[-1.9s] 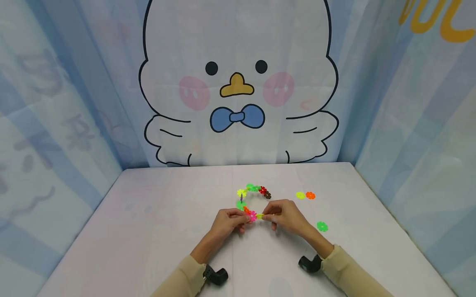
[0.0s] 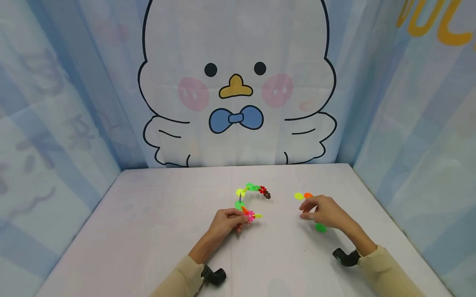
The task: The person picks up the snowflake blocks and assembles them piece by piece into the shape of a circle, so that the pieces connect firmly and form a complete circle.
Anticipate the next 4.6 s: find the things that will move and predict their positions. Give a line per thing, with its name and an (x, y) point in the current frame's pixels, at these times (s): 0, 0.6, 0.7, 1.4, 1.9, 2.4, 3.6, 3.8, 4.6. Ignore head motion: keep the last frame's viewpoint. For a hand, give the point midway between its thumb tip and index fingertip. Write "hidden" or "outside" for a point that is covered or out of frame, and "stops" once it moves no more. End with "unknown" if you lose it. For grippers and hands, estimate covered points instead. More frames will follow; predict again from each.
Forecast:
green snowflake block: (321, 227) (319, 226) (319, 226) (319, 226) (310, 223) (286, 217) (265, 216) stops
right hand: (300, 215) (319, 226) (319, 226) (320, 225) (309, 221) (286, 215) (266, 214) stops

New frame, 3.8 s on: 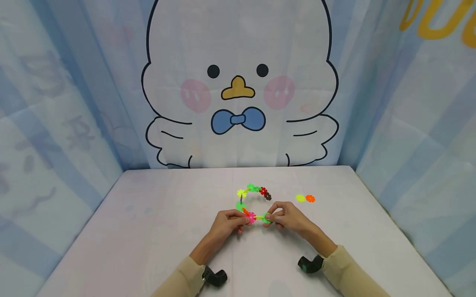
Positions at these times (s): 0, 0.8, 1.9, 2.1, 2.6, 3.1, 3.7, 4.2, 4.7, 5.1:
green snowflake block: (266, 218) (265, 218) (259, 219) stops
right hand: (268, 215) (266, 216) (264, 217) (263, 219) (261, 220) (284, 206) (311, 197) (311, 198) (315, 198) (314, 202)

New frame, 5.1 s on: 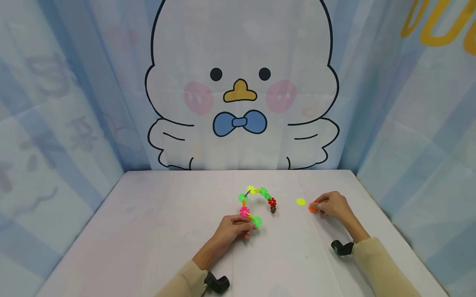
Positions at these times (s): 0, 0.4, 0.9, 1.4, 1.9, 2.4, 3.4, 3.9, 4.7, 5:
orange snowflake block: (313, 208) (293, 212) (271, 219) (267, 219) (266, 218) (264, 218) (263, 218) stops
right hand: (314, 205) (292, 209) (273, 217) (269, 218) (269, 217) (268, 217) (265, 219) (264, 220) (263, 219) (276, 206)

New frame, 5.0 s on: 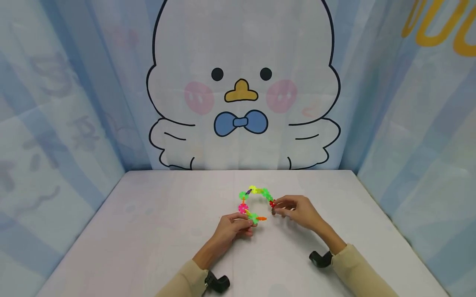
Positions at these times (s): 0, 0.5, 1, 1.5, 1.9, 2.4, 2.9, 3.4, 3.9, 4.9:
yellow snowflake block: (248, 214) (248, 213) (249, 213) (248, 214) (248, 213) (247, 212) (247, 213) (247, 213) (245, 211) (239, 205)
green snowflake block: (254, 218) (253, 218) (254, 218) (254, 218) (253, 218) (252, 217) (252, 217) (252, 217) (250, 216) (240, 212)
orange snowflake block: (261, 219) (262, 219) (261, 219) (261, 219) (261, 219) (261, 218) (261, 218) (260, 219) (258, 218) (248, 215)
yellow snowflake block: (302, 201) (302, 201) (301, 200) (301, 199) (297, 201) (277, 213) (270, 217) (268, 220) (265, 219) (256, 217)
right hand: (276, 207) (303, 200) (303, 200) (301, 199) (298, 199) (277, 211) (271, 216) (269, 218) (266, 217) (270, 203)

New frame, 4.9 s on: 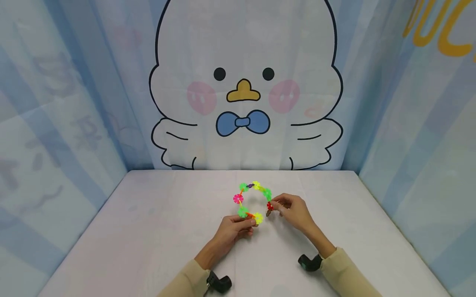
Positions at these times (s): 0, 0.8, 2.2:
right hand: (272, 203) (270, 209) (271, 215)

